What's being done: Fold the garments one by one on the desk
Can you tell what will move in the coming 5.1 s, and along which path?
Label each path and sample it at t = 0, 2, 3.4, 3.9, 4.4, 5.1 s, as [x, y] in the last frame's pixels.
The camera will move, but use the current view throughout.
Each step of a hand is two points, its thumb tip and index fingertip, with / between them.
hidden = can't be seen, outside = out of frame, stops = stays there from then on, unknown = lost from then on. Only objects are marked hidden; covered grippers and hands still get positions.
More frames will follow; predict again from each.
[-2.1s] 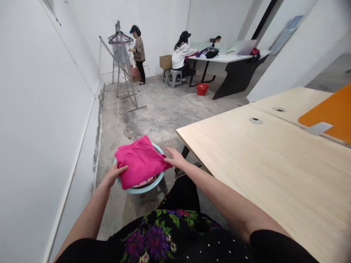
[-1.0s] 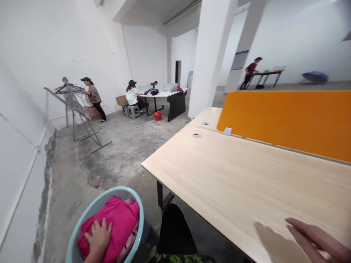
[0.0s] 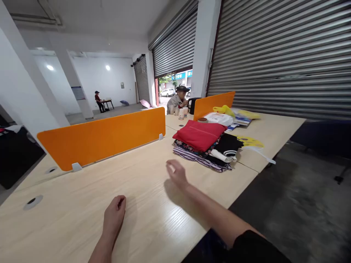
red jacket with white stitching: [200, 135] [146, 219] [184, 209] [165, 231] [135, 232] [132, 236]
left hand: [123, 199]/[125, 200] [110, 196]/[110, 194] unknown
right hand: [168, 165]/[165, 163] [152, 193]/[154, 188] [214, 188]/[214, 190] unknown

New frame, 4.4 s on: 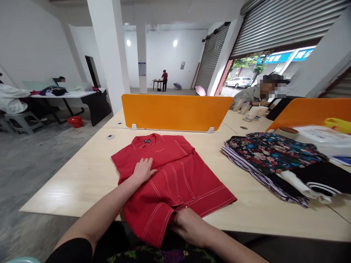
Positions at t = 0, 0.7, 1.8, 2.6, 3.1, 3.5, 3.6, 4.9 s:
red jacket with white stitching: [171, 183] [165, 185] [165, 181] [165, 173] [167, 172] [167, 172] [166, 173] [165, 177]
right hand: [172, 230]/[165, 233] [169, 186]/[165, 177] [218, 151]/[217, 148] [195, 160]/[193, 155] [196, 157]/[194, 154] [196, 157]/[194, 156] [196, 157]/[194, 156] [174, 153]/[176, 147]

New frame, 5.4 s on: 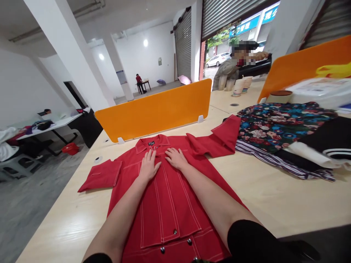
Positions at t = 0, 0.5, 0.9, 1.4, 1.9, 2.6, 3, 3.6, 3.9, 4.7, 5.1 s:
left hand: [160, 163]/[156, 154] [152, 156]/[150, 155] [158, 158]/[155, 151] [159, 154]/[159, 149] [160, 152]/[160, 147] [160, 153]/[158, 146] [161, 153]/[156, 145] [170, 180]/[166, 168] stops
right hand: [166, 157]/[164, 153] [168, 155]/[166, 151] [167, 155]/[166, 151] [168, 155]/[166, 151] [167, 155]/[165, 152] [167, 156]/[166, 152] [167, 156]/[165, 151] [168, 156]/[167, 152] [209, 167]/[206, 161] [270, 113]/[270, 113] [182, 119]/[181, 121]

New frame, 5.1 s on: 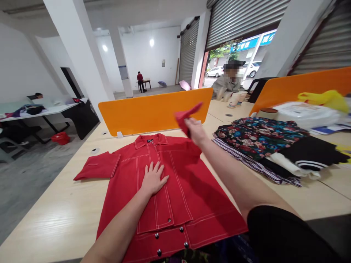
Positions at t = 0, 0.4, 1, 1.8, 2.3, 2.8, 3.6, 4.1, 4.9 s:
left hand: [168, 176]/[164, 165] [168, 176]/[163, 168] [150, 166]/[147, 158] [148, 167]/[142, 161] unknown
right hand: [185, 120]/[185, 122] [172, 153]/[172, 149] [173, 154]/[174, 146] unknown

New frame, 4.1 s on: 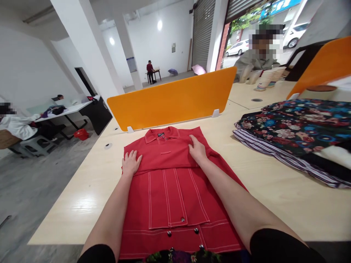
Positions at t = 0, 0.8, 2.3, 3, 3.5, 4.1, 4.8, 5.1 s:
left hand: [140, 156]/[136, 151] [135, 152]/[134, 145] [157, 156]/[153, 149] [154, 156]/[150, 150] [159, 160]/[155, 152] [167, 166]/[164, 156] [175, 227]/[175, 220] [176, 220]/[176, 221]
right hand: [190, 145]/[189, 135] [190, 145]/[190, 145] [174, 157]/[174, 149] [177, 153]/[176, 143] [172, 159]/[172, 148] [170, 162]/[167, 153] [172, 159]/[169, 152] [172, 158]/[169, 152]

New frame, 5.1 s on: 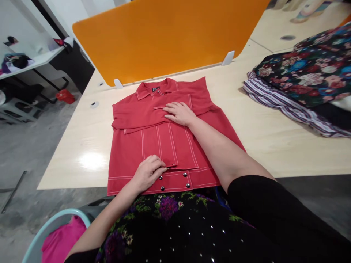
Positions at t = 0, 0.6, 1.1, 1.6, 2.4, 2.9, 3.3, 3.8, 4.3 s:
right hand: [165, 115]/[163, 109] [166, 115]/[163, 110] [164, 161]/[165, 158] [170, 166]/[172, 168] [170, 169]/[173, 171] [171, 170]/[174, 168] [170, 170]/[172, 170] [172, 165]/[173, 168] [172, 164]/[173, 168]

